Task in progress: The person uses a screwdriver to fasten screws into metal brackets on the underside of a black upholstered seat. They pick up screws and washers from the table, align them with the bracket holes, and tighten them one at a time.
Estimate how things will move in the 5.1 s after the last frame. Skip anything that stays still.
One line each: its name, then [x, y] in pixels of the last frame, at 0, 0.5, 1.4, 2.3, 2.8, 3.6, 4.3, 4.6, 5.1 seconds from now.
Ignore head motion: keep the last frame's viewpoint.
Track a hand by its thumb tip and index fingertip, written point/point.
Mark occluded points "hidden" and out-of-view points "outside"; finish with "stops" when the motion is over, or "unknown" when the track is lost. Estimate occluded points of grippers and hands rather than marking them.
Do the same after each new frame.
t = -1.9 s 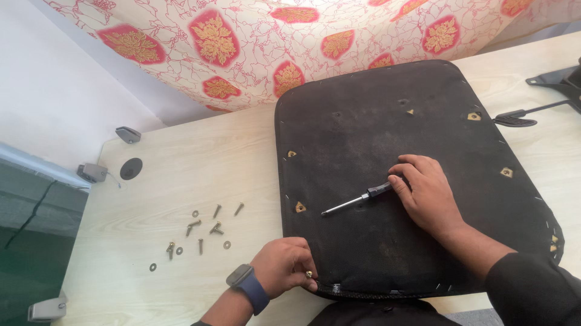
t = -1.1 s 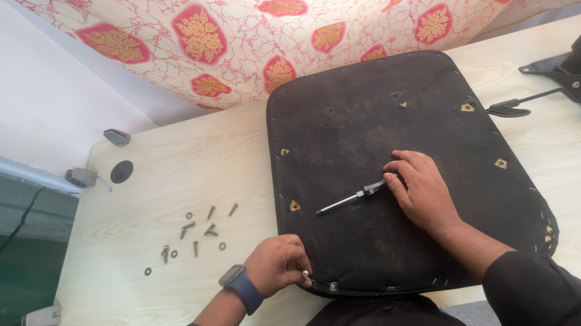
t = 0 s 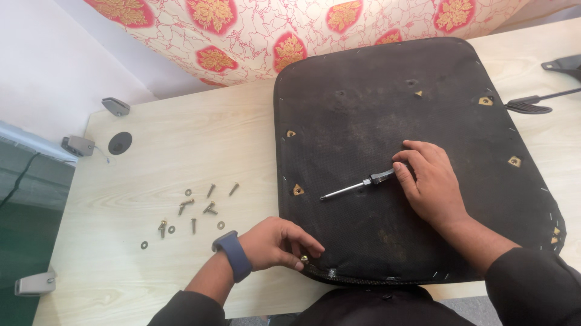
black-handled screwdriver: [369, 181] [369, 181] [369, 181] [366, 181] [366, 182] [364, 183] [365, 183] [366, 187] [400, 170]
metal screw: [304, 260] [304, 259] [304, 260] [301, 259] [295, 257] hidden hidden [217, 221] [217, 232]
left hand: [305, 268]/[322, 253] [306, 268]/[311, 259] [303, 265]/[316, 244] [312, 263]/[302, 255] [300, 258]/[306, 256] [253, 224]/[246, 215] [216, 227]/[220, 221] [218, 225]/[223, 216] [308, 209]/[281, 201]
right hand: [396, 164]/[399, 159] [396, 164]/[399, 160] [397, 165]/[399, 159] [395, 166]/[397, 160] [394, 167]/[396, 161] [393, 168]/[395, 162] [394, 169]/[395, 162] [393, 171]/[396, 166] [419, 170]/[436, 150]

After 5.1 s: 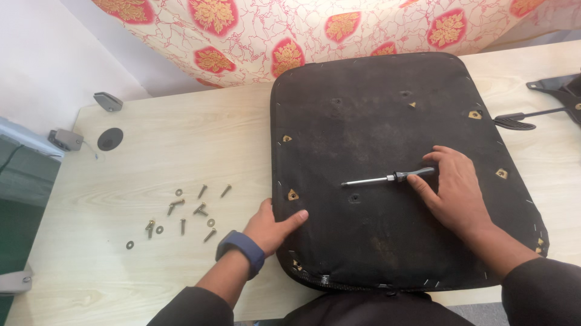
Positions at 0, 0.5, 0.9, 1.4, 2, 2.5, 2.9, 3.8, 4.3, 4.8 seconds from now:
black upholstered seat: [399, 172] [400, 172] [390, 173] [371, 179] [369, 188] [376, 189] [378, 194] [376, 183] [365, 173] [355, 165]
black-handled screwdriver: [392, 177] [393, 179] [424, 149] [413, 158] [412, 173] [421, 186] [423, 193] [403, 183] [364, 192] [347, 213]
left hand: [302, 213]/[275, 204] [290, 202]/[266, 183] [282, 193]/[263, 179] [258, 184]/[244, 182] [260, 186]/[250, 199] [265, 173]/[255, 186] [265, 178]/[254, 187] [270, 189]/[223, 164] [252, 167]/[213, 150] [267, 172]/[230, 154]
right hand: [410, 177]/[427, 159] [411, 185]/[426, 164] [442, 162]/[459, 149] [426, 175]/[449, 165] [423, 190]/[448, 184] [432, 205]/[459, 198] [437, 213]/[464, 204] [425, 198]/[437, 185] [386, 203]/[399, 188] [370, 210]/[369, 192]

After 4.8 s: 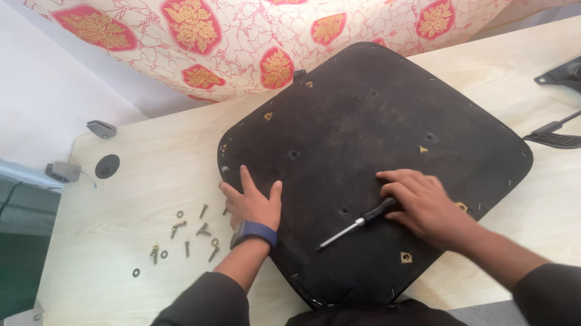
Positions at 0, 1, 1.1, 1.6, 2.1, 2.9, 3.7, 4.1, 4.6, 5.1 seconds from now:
black upholstered seat: [368, 172] [357, 164] [356, 163] [355, 163] [353, 168] stops
black-handled screwdriver: [361, 221] [318, 203] [317, 202] [319, 205] [321, 204] [319, 208] [323, 214] [324, 212] [295, 199] [273, 221]
metal screw: [203, 211] hidden hidden hidden [198, 190] [201, 194] [255, 216] [255, 249] [249, 266] [251, 275]
left hand: [277, 183]/[238, 166] [262, 151]/[235, 132] [260, 151]/[234, 132] [261, 157]/[238, 136] [212, 189]/[209, 179] [202, 195]/[200, 193] [259, 222]/[258, 213] [257, 257]/[256, 238] [254, 267]/[257, 258] [256, 276]/[257, 269]
right hand: [386, 216]/[383, 198] [347, 209]/[351, 188] [344, 209]/[349, 188] [346, 211]/[350, 190] [347, 210]/[351, 188] [346, 213]/[351, 191] [350, 216]/[352, 195] [350, 214]/[351, 194] [321, 209]/[327, 180] [281, 218]/[277, 188]

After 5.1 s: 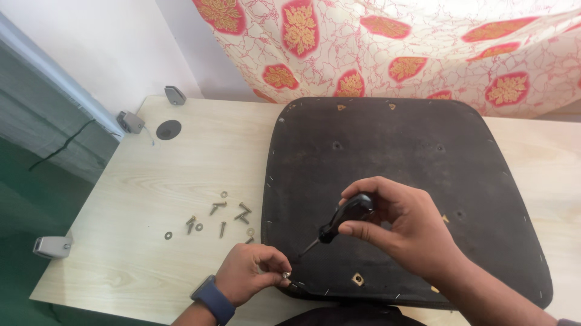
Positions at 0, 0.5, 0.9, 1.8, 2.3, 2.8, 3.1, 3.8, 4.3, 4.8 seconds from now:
black-handled screwdriver: [332, 228] [299, 238] [294, 237] [297, 237] [290, 248] [286, 252] [285, 250] [284, 252] [282, 252] [272, 246]
left hand: [283, 278]/[285, 272] [280, 280]/[286, 273] [282, 280]/[287, 273] [288, 287]/[286, 278] [289, 289]/[284, 282] [289, 288]/[284, 283] [291, 290]/[283, 285] [291, 288]/[286, 281] [291, 287]/[285, 282] [285, 274]/[280, 271]
right hand: [342, 228]/[343, 199] [298, 261]/[294, 210] [290, 259]/[289, 209] [294, 256]/[292, 208] [285, 273]/[281, 223] [280, 278]/[274, 230] [277, 278]/[271, 229] [277, 282]/[269, 231] [273, 277]/[261, 229] [269, 263]/[243, 214]

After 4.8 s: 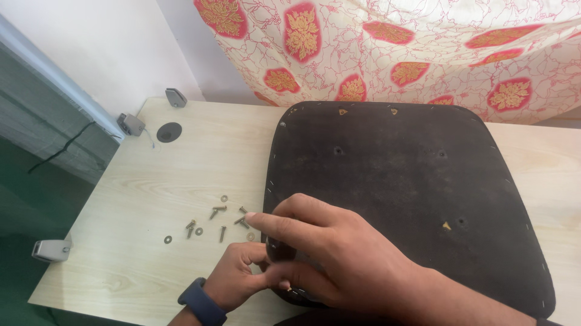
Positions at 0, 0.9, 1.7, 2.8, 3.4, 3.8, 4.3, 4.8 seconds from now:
black-handled screwdriver: [280, 254] [268, 255] [282, 242] [289, 241] [290, 240] [289, 245] [292, 245] [290, 240]
left hand: [288, 279]/[283, 276] [283, 280]/[286, 271] [282, 283]/[278, 259] [282, 268]/[295, 226] [285, 273]/[298, 230] [279, 275]/[289, 238] [283, 272]/[292, 235] [285, 264]/[285, 230]
right hand: [276, 271]/[251, 220] [281, 255]/[243, 225] [282, 260]/[275, 225] [290, 239]/[265, 213] [284, 252]/[277, 220] [284, 255]/[275, 226] [283, 257]/[283, 226] [288, 245]/[283, 212]

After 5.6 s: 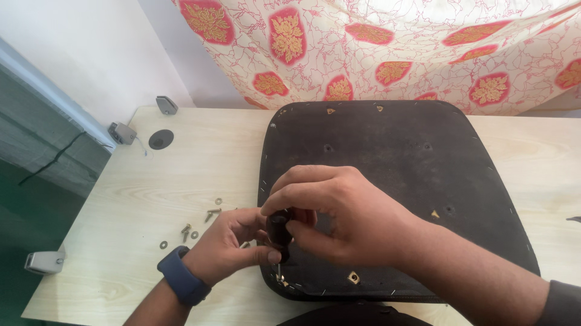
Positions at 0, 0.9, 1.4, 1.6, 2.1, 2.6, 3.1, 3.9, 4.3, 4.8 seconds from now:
left hand: [279, 263]/[287, 227] [279, 264]/[290, 228] [279, 267]/[290, 219] [281, 271]/[290, 226] [284, 261]/[295, 224] [279, 261]/[287, 219] [282, 258]/[286, 218] [277, 258]/[286, 211] [291, 268]/[298, 216] [285, 259]/[289, 216]
right hand: [289, 230]/[268, 216] [284, 250]/[264, 223] [284, 261]/[258, 232] [282, 270]/[287, 226] [274, 270]/[270, 225] [268, 256]/[265, 207] [273, 239]/[276, 217] [289, 231]/[269, 220] [275, 253]/[259, 218] [285, 248]/[270, 219]

